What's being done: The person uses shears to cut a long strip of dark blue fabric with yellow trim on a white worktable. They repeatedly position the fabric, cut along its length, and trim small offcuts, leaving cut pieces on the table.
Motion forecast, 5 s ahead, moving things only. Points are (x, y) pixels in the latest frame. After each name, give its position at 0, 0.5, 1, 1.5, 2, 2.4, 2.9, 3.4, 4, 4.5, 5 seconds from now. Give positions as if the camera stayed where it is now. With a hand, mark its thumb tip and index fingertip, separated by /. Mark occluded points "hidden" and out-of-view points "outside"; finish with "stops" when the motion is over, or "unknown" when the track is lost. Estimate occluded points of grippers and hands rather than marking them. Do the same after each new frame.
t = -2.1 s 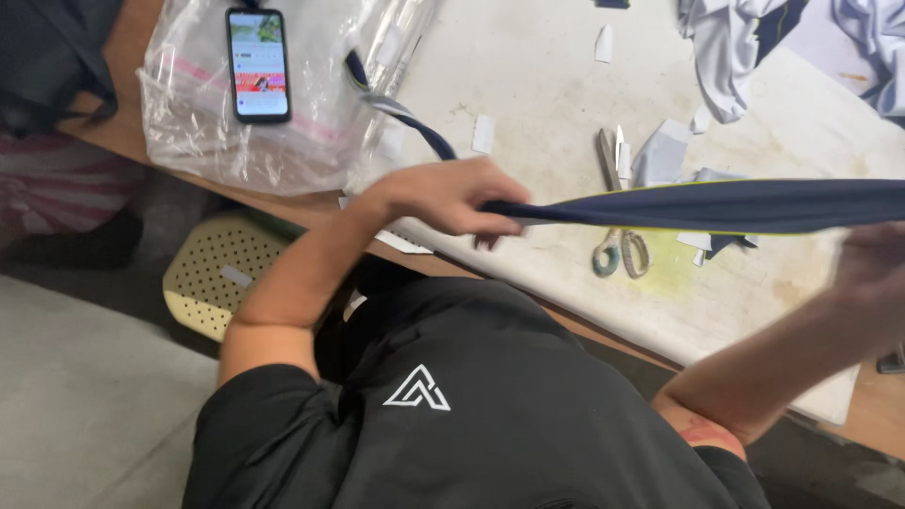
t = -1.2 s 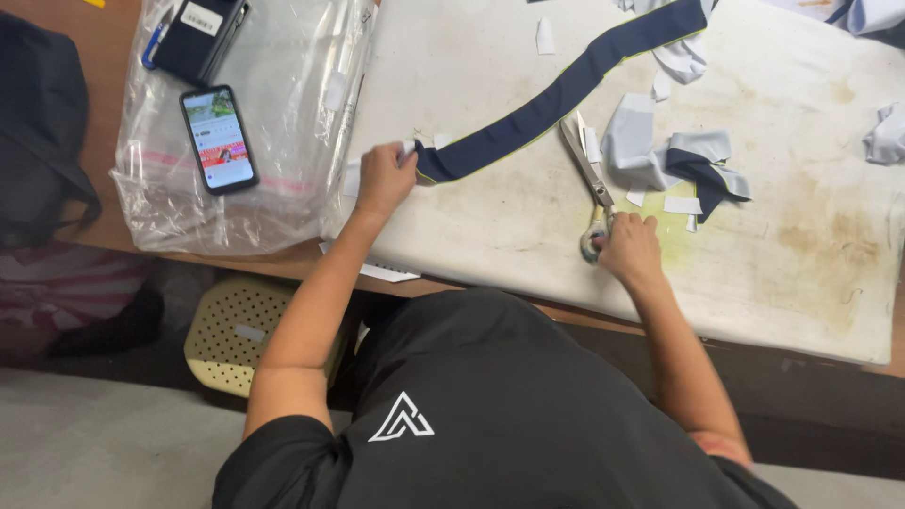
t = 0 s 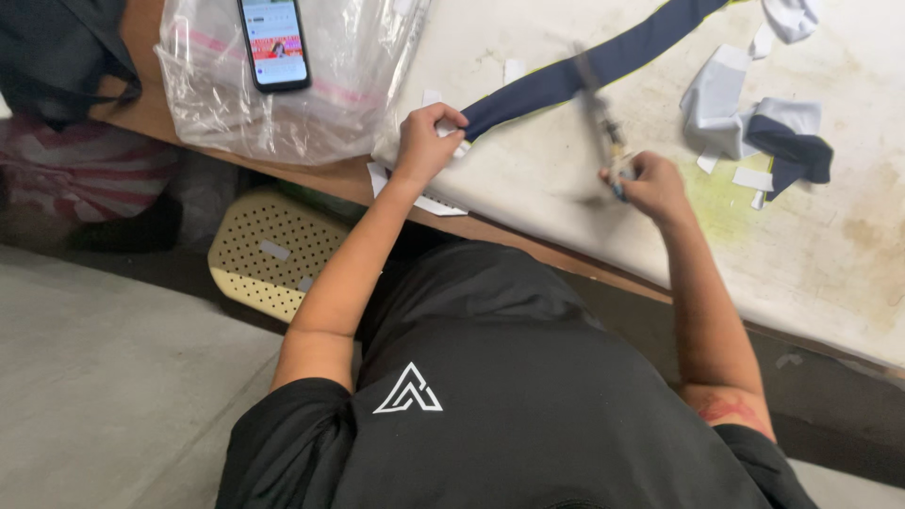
large metal shears: (607, 130) (560, 232) (497, 189) (486, 185) (488, 185) (479, 172) (485, 178) (482, 178) (482, 175) (527, 205) (656, 201)
narrow navy fabric strip with yellow trim: (608, 61) (586, 75) (583, 76) (594, 72) (604, 66) (611, 64) (613, 64) (613, 64) (612, 62) (595, 71) (648, 33)
left hand: (464, 126)/(464, 114) (465, 151)/(454, 118) (473, 155)/(446, 117) (478, 154)/(450, 114) (477, 153)/(445, 113) (479, 152)/(447, 109) (480, 152)/(449, 110) (480, 158)/(453, 115) (477, 157)/(454, 116) (432, 119)/(433, 101) (582, 67)/(578, 49)
right hand: (595, 170)/(613, 175) (620, 255)/(583, 281) (560, 229)/(529, 249) (534, 220)/(528, 238) (539, 214)/(527, 239) (534, 197)/(521, 223) (519, 209)/(528, 227) (532, 212)/(515, 232) (522, 207)/(520, 221) (549, 255)/(574, 227) (663, 128)/(675, 109)

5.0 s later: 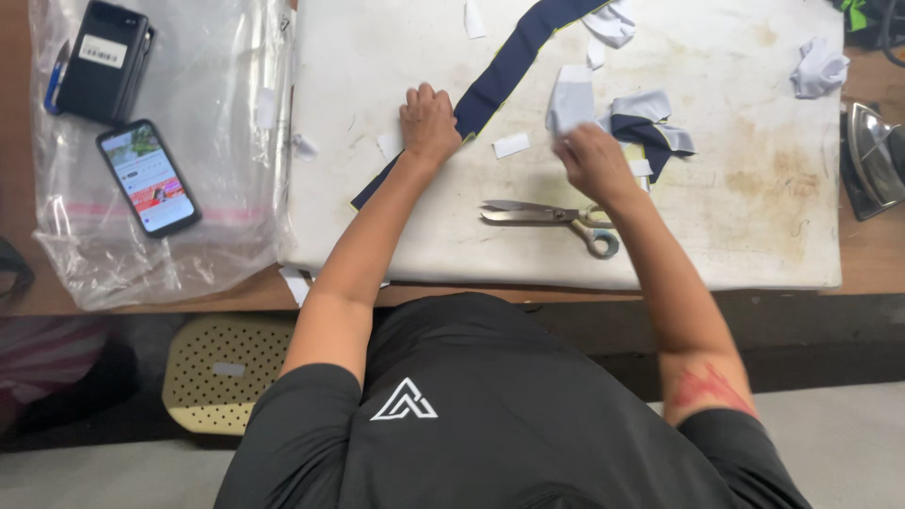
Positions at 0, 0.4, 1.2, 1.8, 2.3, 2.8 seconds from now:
narrow navy fabric strip with yellow trim: (502, 73) (482, 97) outside stops
navy and light gray fabric panel with yellow lines: (622, 124) (622, 124) (622, 124) (755, 161) (726, 198) (704, 165)
small white rectangular offcut: (511, 144) (511, 144) (511, 144) (492, 143) (498, 154) hidden
left hand: (463, 113)/(452, 99) (441, 174)/(440, 149) (375, 215)/(375, 202) (601, 139)/(580, 72) (364, 142)/(303, 127) (458, 33)/outside
right hand: (550, 145)/(553, 126) (496, 59)/(498, 55) (566, 63)/(574, 19) (843, 140)/(830, 158) (537, 169)/(586, 129) (558, 113)/(563, 115)

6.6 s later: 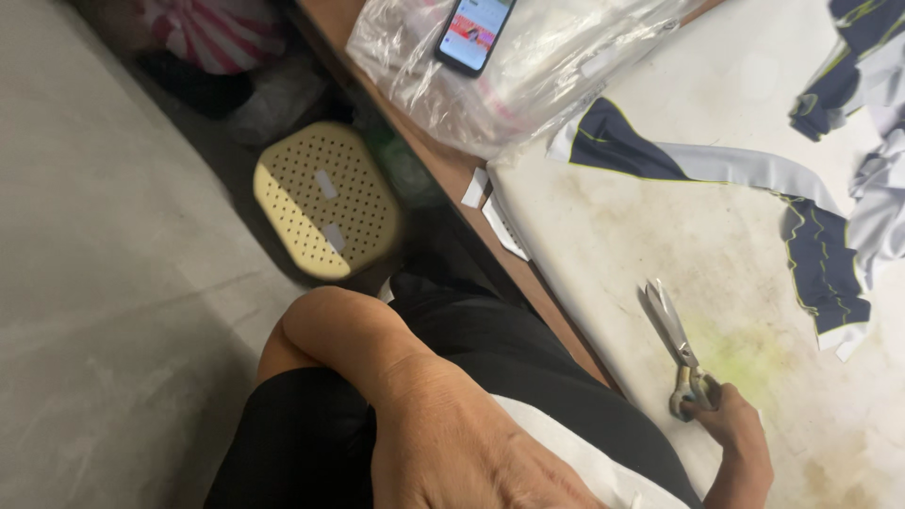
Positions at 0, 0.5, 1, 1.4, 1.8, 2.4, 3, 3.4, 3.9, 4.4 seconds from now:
large metal shears: (683, 356) (693, 365) (696, 385) (693, 400) (693, 405) (695, 407) (697, 407) (696, 403) (699, 402) (666, 374)
white towel: hidden (279, 7) outside stops
right hand: (682, 406)/(711, 395) (696, 395)/(713, 388) (701, 421)/(712, 402) (705, 435)/(715, 417) (701, 439)/(712, 423) (702, 443)/(714, 428) (703, 441)/(716, 426) (706, 434)/(717, 423) (708, 433)/(717, 420) (673, 408)/(685, 398)

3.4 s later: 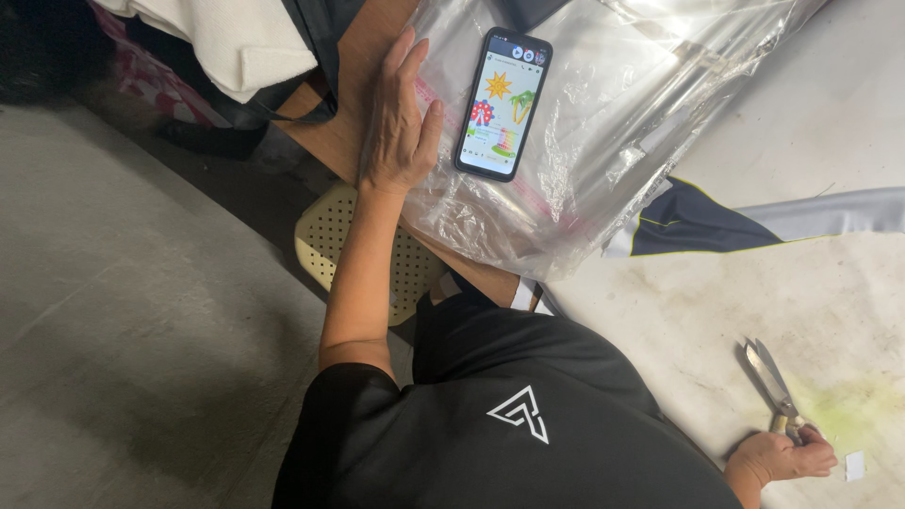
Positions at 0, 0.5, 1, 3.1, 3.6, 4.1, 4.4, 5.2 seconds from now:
large metal shears: (782, 407) (785, 406) (747, 378) (802, 415) (802, 415) (802, 415) (784, 387) (779, 404)
navy and light gray fabric panel with yellow lines: (827, 215) (827, 215) (827, 215) hidden outside outside (826, 165) (832, 200)
left hand: (437, 102)/(420, 44) (438, 99)/(420, 43) (585, 157)/(607, 146) unknown
right hand: (792, 441)/(805, 431) (794, 439)/(806, 428) (755, 412)/(769, 404) (784, 291)/(780, 290) (799, 277)/(794, 273) (780, 234)/(793, 256) (759, 353)/(783, 350) (726, 411)/(733, 388)

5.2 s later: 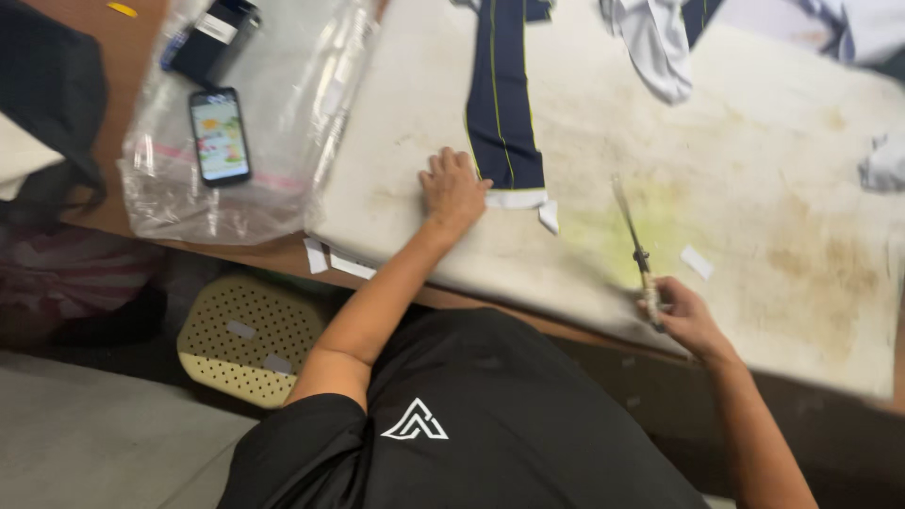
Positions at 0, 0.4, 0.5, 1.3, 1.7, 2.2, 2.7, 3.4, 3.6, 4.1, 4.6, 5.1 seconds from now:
large metal shears: (641, 260) (554, 297) (576, 305) (554, 321) (537, 273) (531, 261) (524, 247) (523, 247) (523, 249) (522, 255) (527, 240) (527, 231)
navy and light gray fabric panel with yellow lines: (502, 85) (504, 141) (503, 139) (503, 153) (507, 156) (507, 151) (508, 156) (510, 163) stops
left hand: (495, 187)/(478, 161) (494, 213)/(484, 197) (492, 216)/(483, 194) (496, 222)/(486, 185) (495, 217)/(478, 187) (505, 232)/(507, 216) (502, 225)/(511, 220) (502, 227)/(513, 224) (502, 229)/(514, 225) (502, 231)/(515, 227) (508, 232)/(521, 228) (511, 232)/(526, 227)
right hand: (640, 307)/(639, 289) (586, 329)/(562, 347) (603, 333)/(579, 347) (588, 359)/(555, 376) (564, 302)/(546, 329) (552, 295)/(541, 319) (546, 278)/(532, 308) (544, 282)/(536, 309) (541, 286)/(534, 310) (533, 291)/(530, 315) (553, 273)/(534, 306) (560, 268)/(541, 299)

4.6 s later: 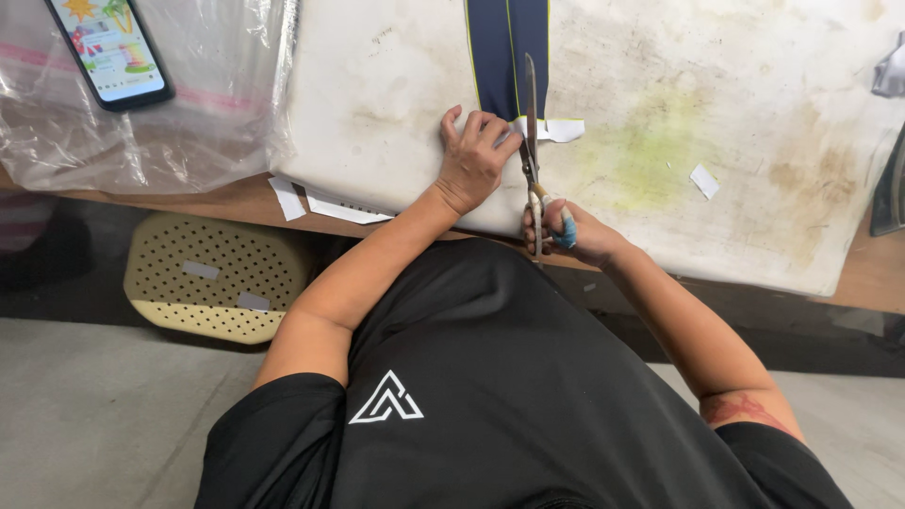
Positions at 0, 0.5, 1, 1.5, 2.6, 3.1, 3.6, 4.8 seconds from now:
large metal shears: (532, 167) (535, 159) (532, 160) (536, 154) (533, 164) (541, 144) (543, 141) (545, 126)
left hand: (499, 146)/(514, 141) (503, 147)/(520, 141) (503, 147)/(519, 142) (508, 145)/(522, 142) (507, 148)/(523, 139) (511, 147)/(524, 144) stops
right hand: (551, 196)/(525, 225) (560, 191)/(534, 219) (549, 193)/(531, 220) (561, 185)/(536, 216) (540, 198)/(532, 220) (567, 170)/(542, 208) (563, 171)/(544, 204) (574, 150)/(548, 191)

